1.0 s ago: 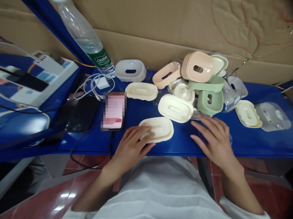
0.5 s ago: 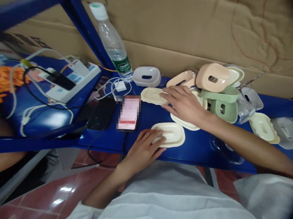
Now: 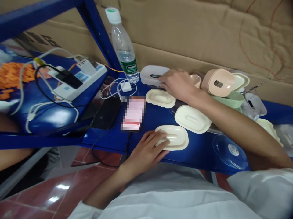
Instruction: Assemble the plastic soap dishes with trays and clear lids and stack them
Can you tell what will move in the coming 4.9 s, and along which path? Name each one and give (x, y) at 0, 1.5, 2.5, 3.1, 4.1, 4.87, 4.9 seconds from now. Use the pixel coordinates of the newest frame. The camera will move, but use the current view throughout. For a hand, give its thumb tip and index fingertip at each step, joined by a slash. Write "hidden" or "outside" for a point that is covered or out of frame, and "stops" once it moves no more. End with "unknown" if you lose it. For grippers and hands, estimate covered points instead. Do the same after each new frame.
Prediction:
cream soap tray: (172, 137) (187, 148) hidden hidden hidden hidden hidden
gray slotted soap dish: (155, 76) (190, 149) (204, 156) (265, 153) (270, 154) stops
clear plastic lid: (230, 151) (230, 154) (206, 154) (267, 151) (273, 152) stops
cream soap tray: (193, 119) (193, 119) (193, 119) (194, 123) (180, 141) stops
pale yellow soap tray: (269, 130) (269, 130) (269, 130) (269, 130) (263, 124) (273, 135) (273, 135)
left hand: (167, 150)/(170, 143) (174, 159)/(181, 143) (175, 160)/(179, 140) (177, 144)/(186, 131) (172, 151)/(176, 145) (169, 150)/(172, 149) (169, 150)/(172, 149)
right hand: (162, 83)/(162, 84) (222, 167)/(228, 152) (202, 169)/(205, 158) (254, 151)/(268, 137) (250, 118)/(253, 112) (186, 125)/(183, 111) (186, 125)/(183, 112)

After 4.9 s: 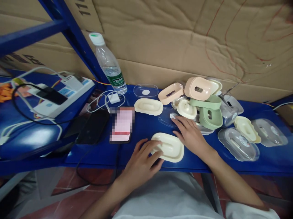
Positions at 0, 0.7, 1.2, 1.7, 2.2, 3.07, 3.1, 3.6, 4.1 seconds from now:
cream soap tray: (168, 148) (168, 147) (168, 148) (168, 147) (167, 151) (169, 149) (169, 149) (170, 158) (167, 148)
peach slotted soap dish: (171, 93) (171, 93) (171, 93) (169, 94) (185, 132) (169, 150) (169, 150) (170, 159) (167, 149)
clear plastic lid: (169, 116) (169, 124) (169, 124) (169, 124) (169, 124) (169, 124) (169, 124) (175, 129) (168, 147)
left hand: (161, 157)/(163, 156) (161, 158)/(165, 156) (162, 160)/(165, 158) (161, 158)/(165, 156) (160, 160)/(163, 147) (162, 162)/(165, 153) (163, 163)/(165, 154) (166, 172)/(168, 153) (163, 161)/(162, 144)
right hand: (175, 130)/(171, 118) (166, 118)/(158, 114) (150, 96)/(148, 93) (167, 107)/(162, 100) (175, 152)/(170, 141) (180, 166)/(174, 153) (182, 162)/(175, 149) (177, 140)/(175, 127) (178, 159)/(172, 145)

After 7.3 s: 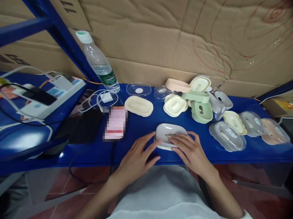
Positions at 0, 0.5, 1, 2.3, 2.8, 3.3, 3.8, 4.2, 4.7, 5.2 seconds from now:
gray slotted soap dish: (171, 136) (184, 128) (186, 130) stops
cream soap tray: (169, 142) (160, 141) (148, 133) (158, 138) (158, 139) (156, 141) hidden hidden hidden hidden
green slotted soap dish: (202, 111) (202, 111) (201, 111) (159, 138) (159, 139) (156, 142) (159, 139) stops
clear plastic lid: (139, 89) (139, 89) (139, 89) (139, 89) (139, 89) (146, 103) (159, 134) (158, 137) stops
left hand: (157, 156)/(160, 141) (153, 150)/(152, 152) (149, 144)/(151, 145) (153, 151)/(157, 145) (154, 152)/(157, 144) (143, 151)/(142, 147) (150, 147)/(149, 139) (154, 150)/(152, 141) (153, 150)/(151, 141) (153, 150)/(149, 142)
right hand: (173, 148)/(168, 140) (187, 139)/(183, 132) (197, 120)/(198, 114) (172, 150)/(159, 147) (153, 106)/(148, 104) (162, 94)/(158, 99) (176, 137)/(172, 118) (168, 152)/(161, 137) (170, 150)/(160, 139) (167, 151)/(159, 141)

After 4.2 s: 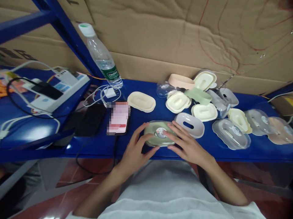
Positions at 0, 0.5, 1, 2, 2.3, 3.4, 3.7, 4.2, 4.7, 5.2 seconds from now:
gray slotted soap dish: (190, 125) (190, 125) (190, 125) (190, 125) (190, 125) (188, 125) (178, 129) (167, 136) (167, 137) (165, 139)
green slotted soap dish: (160, 134) (161, 134) (160, 134) (160, 126) (146, 84) (142, 85) stops
clear plastic lid: (160, 133) (161, 133) (160, 132) (160, 124) (146, 81) (142, 82) stops
cream soap tray: (141, 102) (141, 102) (141, 102) (141, 102) (141, 102) (161, 137) (165, 141) (168, 136) stops
left hand: (156, 144)/(154, 136) (154, 145)/(153, 136) (154, 145)/(150, 137) (151, 143)/(144, 128) (149, 141)/(148, 130) (155, 147)/(158, 137) (156, 149)/(160, 139) (157, 150)/(163, 144) (157, 150)/(162, 145) (156, 150)/(161, 146)
right hand: (170, 147)/(162, 133) (171, 146)/(162, 135) (169, 146)/(160, 136) (170, 140)/(164, 128) (151, 93)/(148, 79) (191, 140)/(190, 128) (186, 146)/(182, 137) (177, 153)/(172, 144) (165, 96)/(162, 91) (162, 89)/(160, 81)

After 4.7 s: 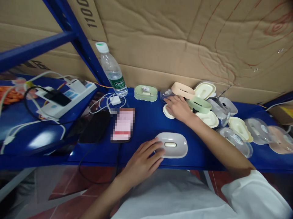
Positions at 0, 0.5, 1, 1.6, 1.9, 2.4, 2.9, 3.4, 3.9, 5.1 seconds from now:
gray slotted soap dish: (171, 145) (169, 146) (169, 147) (168, 147) (170, 148) (170, 147) (158, 153) (150, 140) (151, 113) (151, 113)
clear plastic lid: (167, 95) (166, 95) (168, 101) (173, 140) (171, 145) (171, 145) (158, 151) (151, 138) (151, 110) (151, 110)
clear plastic lid: hidden hidden (159, 120) (159, 120) (159, 120) (159, 120) (159, 120) (184, 140) (176, 141) (160, 138)
green slotted soap dish: (200, 105) (200, 105) (200, 105) (200, 105) (200, 105) (200, 105) (200, 105) (200, 105) (200, 105) (188, 139)
peach slotted soap dish: (184, 91) (184, 91) (181, 94) (176, 90) stops
left hand: (160, 158)/(166, 153) (160, 158)/(165, 154) (160, 158)/(165, 154) (160, 158)/(159, 139) (160, 158)/(163, 143) (161, 158)/(165, 144) (150, 163)/(151, 151) (145, 150)/(146, 141) (164, 151)/(170, 140) (156, 149)/(158, 137)
right hand: (168, 104)/(165, 100) (165, 98)/(163, 90) (164, 103)/(162, 100) (175, 150)/(168, 145) (171, 160)/(168, 147) (172, 159)/(172, 144) (187, 135)/(180, 121) (194, 157)/(188, 148) (199, 133)/(197, 120) (194, 152)/(190, 144)

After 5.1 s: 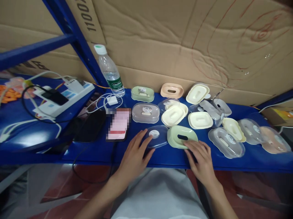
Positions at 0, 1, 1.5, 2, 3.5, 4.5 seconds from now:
clear plastic lid: (155, 136) (143, 130) (143, 130) (143, 130) (171, 139) (145, 123)
green slotted soap dish: (182, 137) (164, 143) (169, 144) (168, 146) (170, 142) (145, 126)
cream soap tray: (174, 116) (179, 124) (171, 147) (168, 146) hidden hidden
cream soap tray: hidden (177, 107) (177, 107) (177, 107) (177, 107) (173, 134)
left hand: (151, 148)/(154, 136) (156, 159)/(160, 151) (163, 158)/(167, 151) (166, 165)/(166, 155) (162, 153)/(167, 145) (161, 156)/(167, 147)
right hand: (189, 151)/(184, 143) (181, 135)/(177, 132) (178, 157)/(177, 145) (177, 159)/(172, 151) (180, 153)/(180, 141) (181, 144)/(173, 141)

